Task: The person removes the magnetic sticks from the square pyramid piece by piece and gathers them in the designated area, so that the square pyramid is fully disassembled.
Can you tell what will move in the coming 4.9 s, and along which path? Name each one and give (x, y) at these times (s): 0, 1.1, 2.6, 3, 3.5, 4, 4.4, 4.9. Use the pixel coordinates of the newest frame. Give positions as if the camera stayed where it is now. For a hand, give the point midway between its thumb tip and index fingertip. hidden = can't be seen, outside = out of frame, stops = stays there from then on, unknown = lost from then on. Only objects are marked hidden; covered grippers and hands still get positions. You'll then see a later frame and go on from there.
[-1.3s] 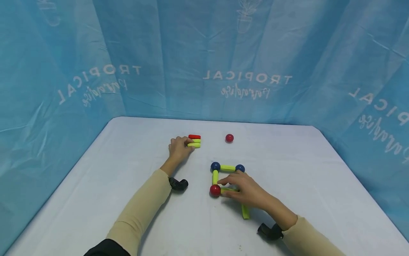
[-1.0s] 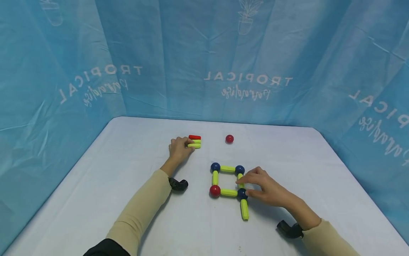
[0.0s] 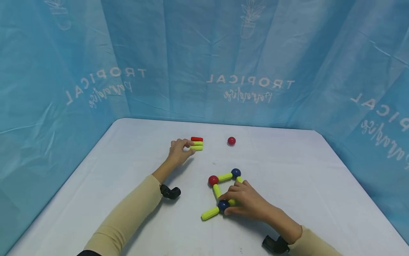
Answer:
yellow-green magnetic stick: (210, 213) (205, 201) (196, 150) stops
left hand: (190, 148) (201, 202) (191, 150) (191, 149) (199, 161) (215, 200) (216, 202) (215, 204)
right hand: (217, 206) (212, 201) (212, 200) (219, 199) (224, 201) (223, 202) stops

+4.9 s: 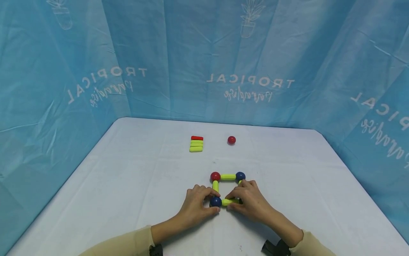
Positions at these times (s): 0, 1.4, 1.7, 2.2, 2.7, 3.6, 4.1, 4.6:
yellow-green magnetic stick: (215, 187) (211, 185) (214, 184) (213, 181) (216, 185) (225, 190) (218, 190) (218, 189)
yellow-green magnetic stick: (228, 177) (236, 185) (240, 184) hidden hidden hidden hidden hidden
yellow-green magnetic stick: (240, 183) (254, 192) (256, 192) (259, 192) (262, 191) (274, 198) (267, 197) (266, 194)
yellow-green magnetic stick: (229, 202) (254, 217) (256, 216) (256, 216) (258, 216) (271, 223) (263, 222) (263, 221)
red magnetic ball: (215, 177) (223, 184) (227, 183) (225, 180) hidden hidden hidden (231, 187)
blue magnetic ball: (215, 203) (197, 186) (201, 184) (201, 181) (204, 185) (198, 162) (218, 141) (220, 139)
blue magnetic ball: (240, 176) (249, 185) (253, 182) (253, 182) (256, 185) (267, 190) (260, 188) (259, 187)
left hand: (215, 202) (194, 187) (198, 185) (202, 180) (205, 185) (198, 161) (214, 140) (217, 139)
right hand: (222, 203) (243, 218) (232, 200) (211, 180) (213, 185) (222, 190) (215, 189) (218, 187)

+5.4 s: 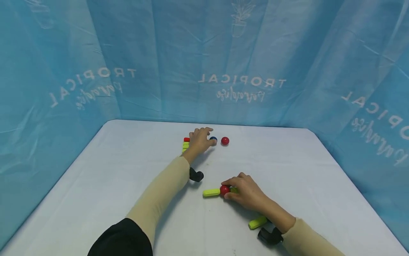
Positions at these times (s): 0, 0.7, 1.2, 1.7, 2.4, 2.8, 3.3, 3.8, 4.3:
yellow-green magnetic stick: (212, 193) (212, 191) (212, 191) (188, 175) (170, 139) stops
yellow-green magnetic stick: (235, 191) (235, 190) (234, 190) (235, 191) (235, 190) (235, 191) (238, 190) (236, 191) (226, 192)
yellow-green magnetic stick: (258, 223) (258, 223) (258, 223) (258, 223) (258, 223) (258, 223) (258, 223) (256, 223) (247, 225)
red magnetic ball: (225, 191) (224, 191) (225, 191) (224, 191) (224, 191) (225, 190) (225, 191) (222, 192) (213, 194)
blue magnetic ball: hidden hidden hidden hidden hidden hidden (250, 190) (248, 190) (239, 191)
blue magnetic ball: hidden hidden hidden hidden hidden hidden (271, 216) (269, 217) (260, 217)
left hand: (210, 136) (208, 188) (208, 192) (186, 176) (167, 140) (168, 140) (168, 140) (165, 137) (203, 187)
right hand: (219, 190) (219, 190) (219, 191) (219, 190) (220, 190) (220, 190) (235, 189) (232, 192) (223, 193)

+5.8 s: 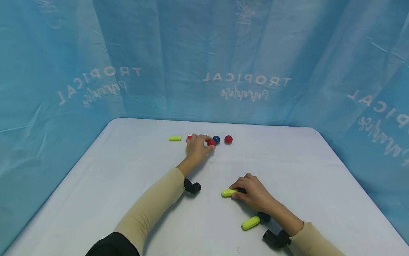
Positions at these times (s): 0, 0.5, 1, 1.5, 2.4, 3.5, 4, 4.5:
yellow-green magnetic stick: (229, 193) (230, 193) (231, 193) (229, 191) (222, 191) (175, 142) stops
yellow-green magnetic stick: hidden hidden (255, 206) hidden hidden hidden hidden (245, 198)
blue magnetic ball: (242, 191) (242, 191) (244, 190) (242, 190) (235, 191) stops
left hand: (209, 143) (206, 139) (206, 139) (209, 135) (218, 191) (172, 142) stops
right hand: (226, 192) (226, 192) (236, 190) (234, 190) (227, 191) (227, 191) (226, 192) (239, 198)

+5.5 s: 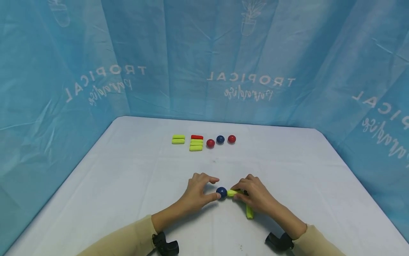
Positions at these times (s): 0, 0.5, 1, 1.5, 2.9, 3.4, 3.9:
blue magnetic ball: (221, 193) (221, 193) (216, 169) (229, 144) stops
left hand: (215, 186) (220, 193) (214, 169) (225, 144) (223, 143) (226, 188) (228, 193)
right hand: (227, 193) (227, 194) (229, 194) (230, 194) (241, 192) stops

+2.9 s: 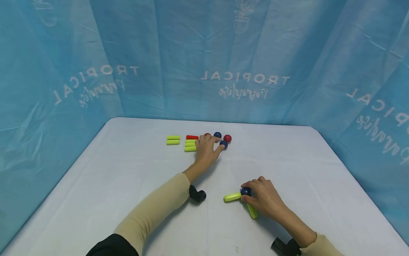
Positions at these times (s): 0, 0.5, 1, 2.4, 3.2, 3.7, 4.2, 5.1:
yellow-green magnetic stick: (233, 197) (230, 194) (228, 194) (172, 145) stops
yellow-green magnetic stick: (252, 210) (251, 209) (250, 209) hidden (233, 216) (225, 207) (226, 204) (185, 169)
blue magnetic ball: (245, 192) (243, 192) (241, 192) (237, 194) (236, 201) (239, 203) stops
left hand: (218, 143) (221, 189) (223, 194) (169, 144) (168, 145) (168, 144) (212, 197) (183, 170)
right hand: (236, 192) (234, 192) (233, 193) (229, 194) (232, 199) (233, 204) stops

